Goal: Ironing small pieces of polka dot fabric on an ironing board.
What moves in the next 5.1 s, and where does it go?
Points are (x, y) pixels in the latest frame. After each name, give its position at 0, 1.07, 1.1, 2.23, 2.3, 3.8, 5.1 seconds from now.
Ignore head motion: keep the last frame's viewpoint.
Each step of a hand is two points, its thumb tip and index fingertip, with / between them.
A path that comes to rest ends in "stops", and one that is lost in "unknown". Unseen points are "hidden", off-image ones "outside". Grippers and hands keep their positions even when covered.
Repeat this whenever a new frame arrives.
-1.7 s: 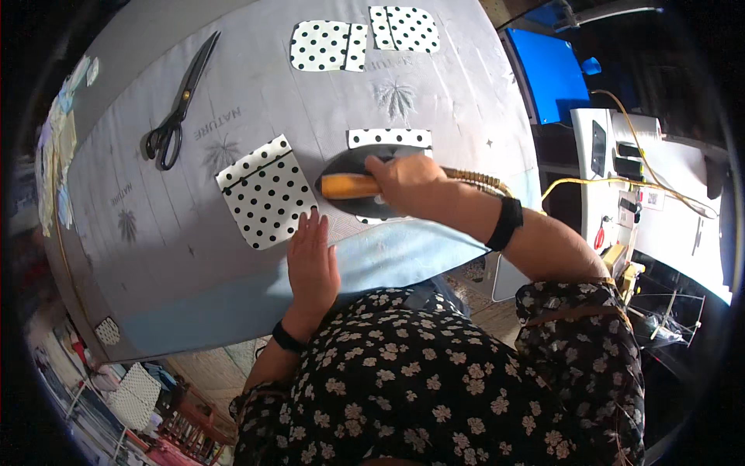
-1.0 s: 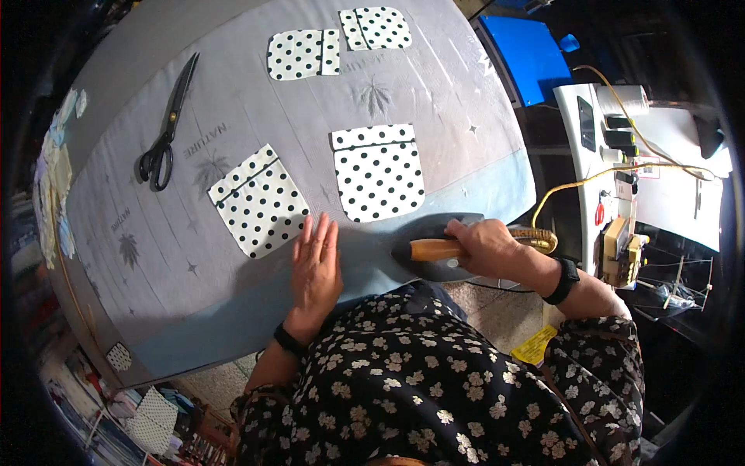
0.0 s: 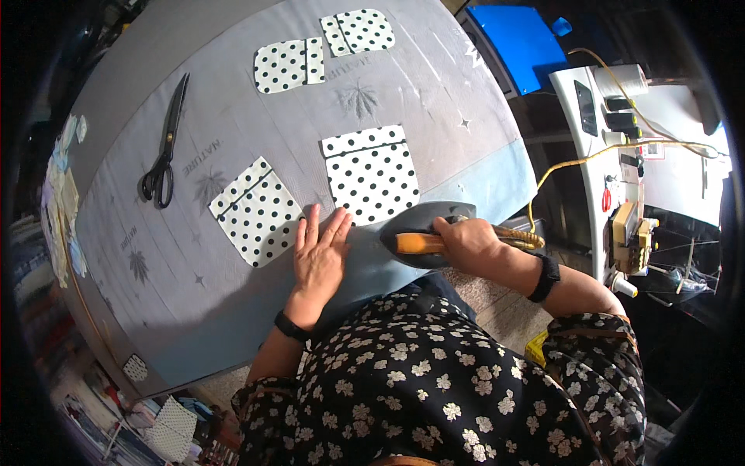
steam iron with wooden handle: (431, 236) (410, 162) (411, 161) (460, 132) stops
large polka dot pocket: (256, 212) (256, 212) (256, 212) (262, 212) (260, 209) (369, 180) (377, 184)
left hand: (345, 245)/(349, 216) (352, 187)/(336, 151) (351, 188)/(333, 153) (236, 217)/(237, 229) (235, 217)/(237, 224) (323, 163)/(319, 168) (345, 179)/(345, 165)
right hand: (445, 245)/(445, 228) (431, 158)/(433, 145) (432, 159)/(434, 145) (359, 205)/(355, 181) (337, 215)/(333, 191) (408, 166)/(408, 172) (429, 164)/(408, 174)

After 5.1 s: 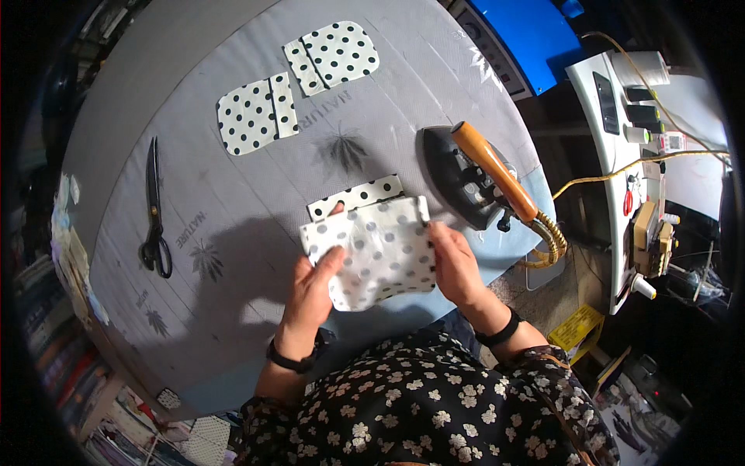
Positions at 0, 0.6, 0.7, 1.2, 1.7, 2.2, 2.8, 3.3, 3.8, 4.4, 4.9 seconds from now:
large polka dot pocket: (372, 253) (366, 236) (366, 236) (367, 236) (343, 241) (309, 245) (298, 201) (298, 201) (298, 201) hidden hidden
large polka dot pocket: (356, 197) hidden hidden hidden (396, 224) (378, 231) (361, 309) (316, 251) (312, 247) stops
left hand: (337, 253)/(337, 229) (318, 238)/(321, 240) (318, 238)/(319, 239) (319, 237)/(317, 238) (296, 243)/(292, 244) (272, 243)/(255, 238) (332, 284)/(331, 231) (269, 243)/(270, 236) (268, 238)/(269, 239) (271, 236)/(268, 237) (270, 232)/(267, 234)
right hand: (430, 225)/(407, 232) (407, 215)/(412, 216) (408, 214)/(413, 216) (406, 211)/(412, 214) (416, 206)/(418, 206) (398, 205)/(407, 204) (391, 346)/(393, 334) (350, 217)/(354, 216) (357, 206)/(361, 207) stops

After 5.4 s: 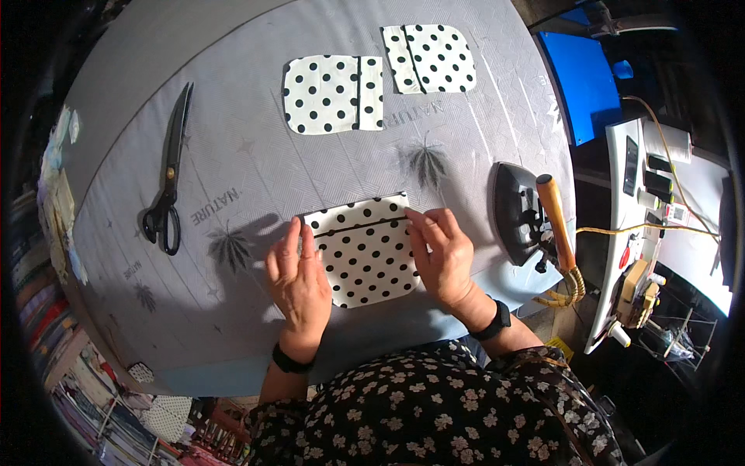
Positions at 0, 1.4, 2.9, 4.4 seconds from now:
large polka dot pocket: (363, 250) (363, 251) (370, 249) (370, 270)
left hand: (315, 255)/(308, 227) (318, 234)/(305, 233) (359, 269)/(325, 219) (273, 310)/(251, 287)
right hand: (415, 229)/(412, 212) (416, 239)/(410, 214) (416, 243)/(412, 213) (530, 208)/(533, 190)

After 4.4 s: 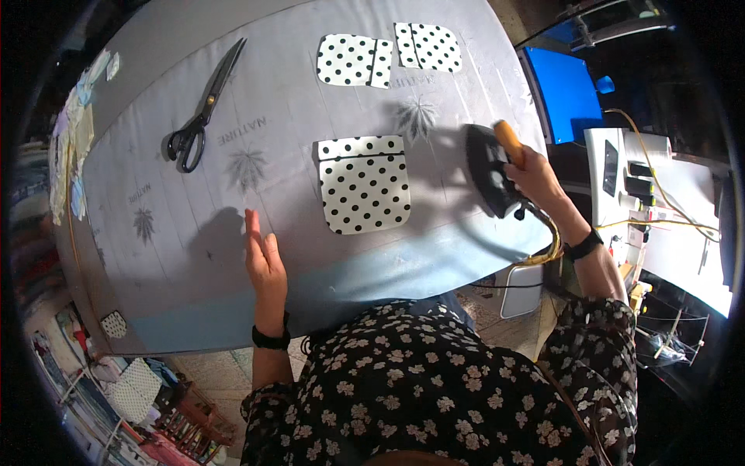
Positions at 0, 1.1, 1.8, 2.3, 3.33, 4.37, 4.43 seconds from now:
steam iron with wooden handle: (497, 170) (364, 150) stops
small polka dot pocket: (355, 61) (355, 61) (355, 61) (358, 61) (306, 272) (290, 246) (282, 227)
small polka dot pocket: (428, 47) (428, 47) (427, 44) (499, 47) (335, 310) (311, 301) (291, 281)
left hand: (270, 234)/(254, 210) (362, 261)/(343, 210) (273, 125)/(275, 102) (334, 87)/(334, 83) (285, 269)/(287, 250) (263, 244)/(266, 240) (255, 249)/(278, 248)
right hand: (507, 167)/(510, 155) (373, 149)/(372, 129) (424, 75)/(421, 64) (528, 61)/(519, 54) (360, 286)/(359, 284) (319, 284)/(324, 268) (291, 291)/(294, 269)

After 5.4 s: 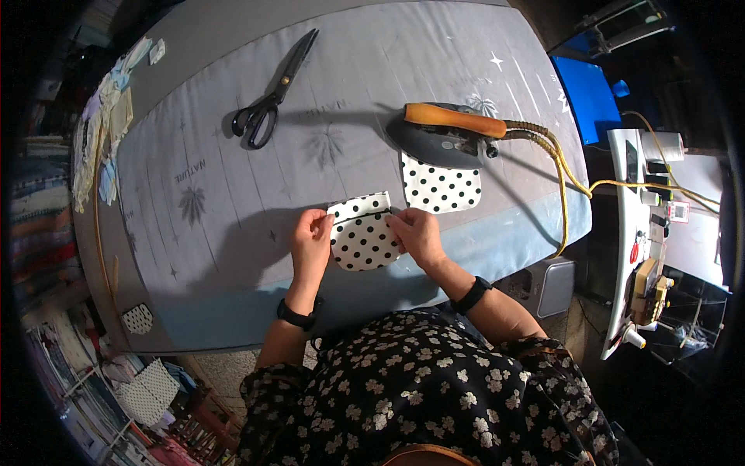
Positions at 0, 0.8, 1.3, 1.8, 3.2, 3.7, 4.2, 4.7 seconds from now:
small polka dot pocket: hidden hidden (384, 217) (372, 228) (340, 230) (341, 230) (342, 231) (346, 240)
small polka dot pocket: (362, 233) (366, 235) (348, 231) (332, 230) hidden hidden (335, 203) (335, 203)
left hand: (331, 217)/(326, 216) (328, 215)/(324, 216) (309, 218)/(306, 219) (295, 216)/(290, 218) (314, 229)/(314, 237) (318, 231)/(315, 238) (316, 230)/(312, 240) (320, 243)/(313, 247)
right hand: (389, 219)/(390, 227) (392, 218)/(396, 230) (399, 218)/(401, 221) (386, 215)/(394, 215) (368, 211)/(375, 211) (371, 214)/(376, 211) (377, 228)/(385, 225) (377, 235)/(387, 231)

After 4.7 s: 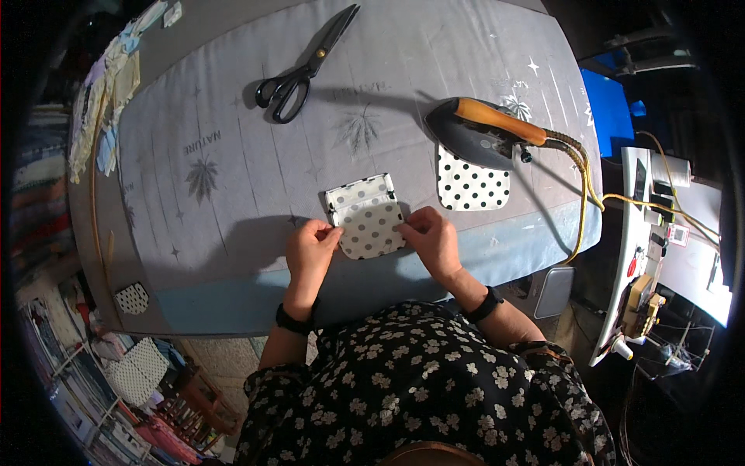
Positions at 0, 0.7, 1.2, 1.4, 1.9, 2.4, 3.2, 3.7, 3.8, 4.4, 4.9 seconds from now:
steam iron with wooden handle: (480, 133) (477, 128) (558, 182) (560, 180) (559, 180) (559, 180) (486, 143) (468, 144) (470, 145) (470, 156) (475, 191)
small polka dot pocket: (370, 228) (369, 214) (475, 209) (509, 189) (461, 164) (472, 182) stops
left hand: (340, 229)/(332, 233) (341, 204)/(325, 212) (456, 209)/(449, 203) (477, 166)/(471, 170) (433, 141)/(427, 148) (440, 172)/(428, 148) (388, 203)/(371, 179) (450, 236)/(447, 197) (473, 239)/(478, 197) (472, 265)/(479, 228) (426, 265)/(421, 233)
right hand: (403, 226)/(412, 222) (495, 124)/(487, 110) (576, 187)/(577, 169) (575, 185)/(580, 168) (575, 184)/(581, 169) (574, 185)/(580, 166) (510, 146)/(500, 120) (481, 144)/(480, 138) (480, 143)/(478, 136) (489, 158)/(485, 136) (487, 197)/(489, 186)

